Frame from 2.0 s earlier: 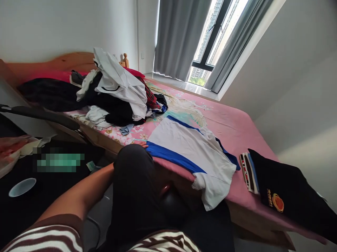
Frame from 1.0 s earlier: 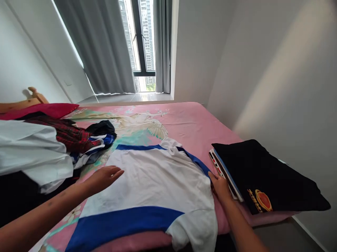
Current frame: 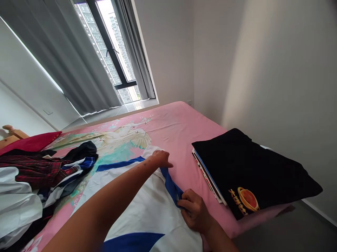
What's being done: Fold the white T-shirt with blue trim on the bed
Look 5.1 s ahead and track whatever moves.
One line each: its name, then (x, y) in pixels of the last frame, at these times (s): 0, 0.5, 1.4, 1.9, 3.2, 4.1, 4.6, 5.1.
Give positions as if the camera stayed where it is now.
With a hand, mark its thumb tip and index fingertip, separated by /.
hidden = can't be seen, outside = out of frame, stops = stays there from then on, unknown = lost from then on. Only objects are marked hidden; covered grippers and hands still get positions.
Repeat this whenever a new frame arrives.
white T-shirt with blue trim: (138, 206) (141, 206) (144, 206) (141, 206) (143, 199) (141, 198) (147, 202) (150, 199)
left hand: (170, 165)/(167, 159) (159, 157)/(157, 153) (167, 156)/(165, 155) (153, 154)/(159, 148) (150, 147)/(147, 149) (153, 146)/(157, 141) (162, 145)/(166, 143) (162, 150)/(166, 149)
right hand: (186, 209)/(178, 205) (187, 202)/(182, 196) (189, 193)/(187, 185) (193, 189)/(192, 183) (193, 185)/(195, 184) (193, 185)/(195, 183) (194, 183)/(197, 180) (195, 187)/(197, 175)

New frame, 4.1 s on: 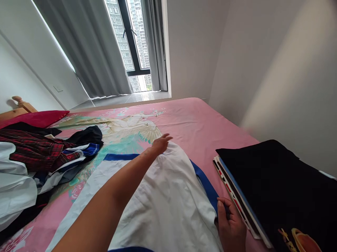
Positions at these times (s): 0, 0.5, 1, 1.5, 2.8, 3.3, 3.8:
white T-shirt with blue trim: (147, 203) (155, 209) (160, 207) (153, 207) (139, 201) (140, 206) (139, 205)
left hand: (166, 143)/(172, 138) (177, 143)/(182, 142) (176, 150)/(181, 150) (171, 142)/(174, 143) (168, 180)/(171, 172) (184, 224)/(182, 200) (185, 228)/(182, 202)
right hand: (219, 204)/(218, 200) (221, 203)/(222, 197) (221, 208)/(224, 191) unknown

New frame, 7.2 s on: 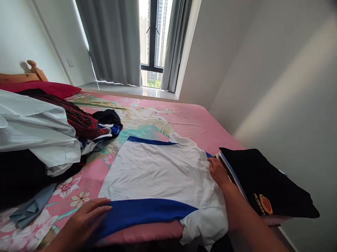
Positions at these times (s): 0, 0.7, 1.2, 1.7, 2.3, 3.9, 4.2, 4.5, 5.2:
white T-shirt with blue trim: (163, 175) (165, 177) (163, 177) (160, 176) (159, 176) (157, 179) (156, 174) (157, 174) (162, 174)
left hand: (103, 217)/(112, 209) (166, 180)/(165, 163) (137, 164)/(136, 156) (125, 165)/(120, 156) (123, 164)/(121, 157) unknown
right hand: (212, 163)/(208, 160) (202, 164)/(203, 160) (201, 166)/(203, 161) (199, 162)/(202, 159) (192, 152)/(195, 147) (179, 138)/(179, 138) (175, 140)/(178, 134) (179, 153)/(179, 148) (184, 169)/(184, 160)

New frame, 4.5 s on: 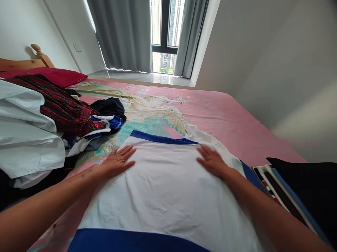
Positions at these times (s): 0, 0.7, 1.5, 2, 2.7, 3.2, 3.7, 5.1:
white T-shirt with blue trim: (166, 188) (172, 193) (180, 205) (189, 222) (182, 220) (182, 221) (180, 220) (180, 215)
left hand: (137, 161)/(139, 150) (114, 216)/(124, 191) outside outside outside outside outside outside
right hand: (198, 159)/(197, 150) (207, 188)/(206, 171) outside outside outside outside outside outside

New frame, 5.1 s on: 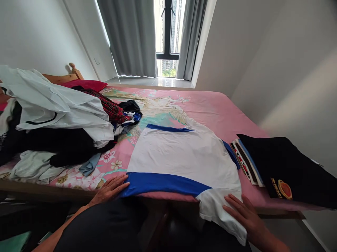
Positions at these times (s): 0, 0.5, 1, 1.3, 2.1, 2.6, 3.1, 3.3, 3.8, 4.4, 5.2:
white T-shirt with blue trim: (179, 157) (177, 143) (175, 144) (178, 146) (178, 156) (180, 157) (176, 155) (180, 153) (180, 154) (179, 155) (178, 157)
left hand: (121, 192)/(128, 184) (136, 151)/(134, 155) unknown
right hand: (234, 216)/(223, 207) (225, 145)/(225, 152) (228, 161)/(227, 163) (232, 168)/(233, 169) (237, 179)/(237, 176) (201, 178)/(201, 167) (215, 178)/(210, 171) (231, 183)/(228, 175) unknown

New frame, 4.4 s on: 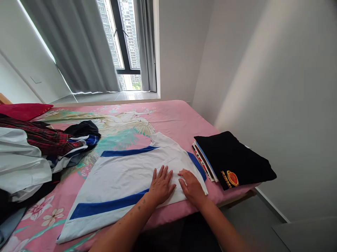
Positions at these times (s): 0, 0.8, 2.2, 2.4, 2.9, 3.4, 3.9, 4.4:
left hand: (175, 186)/(173, 172) (160, 184)/(156, 170) (134, 183)/(138, 174) (139, 177)/(140, 167) (115, 187)/(121, 174) (128, 179)/(130, 167) (128, 181)/(130, 168) (126, 177)/(128, 166)
right hand: (182, 181)/(179, 175) (166, 177)/(166, 168) (165, 181)/(166, 170) (165, 180)/(166, 169) (164, 179)/(165, 169) (162, 176)/(163, 167) (158, 154)/(159, 150) (155, 155)/(155, 150)

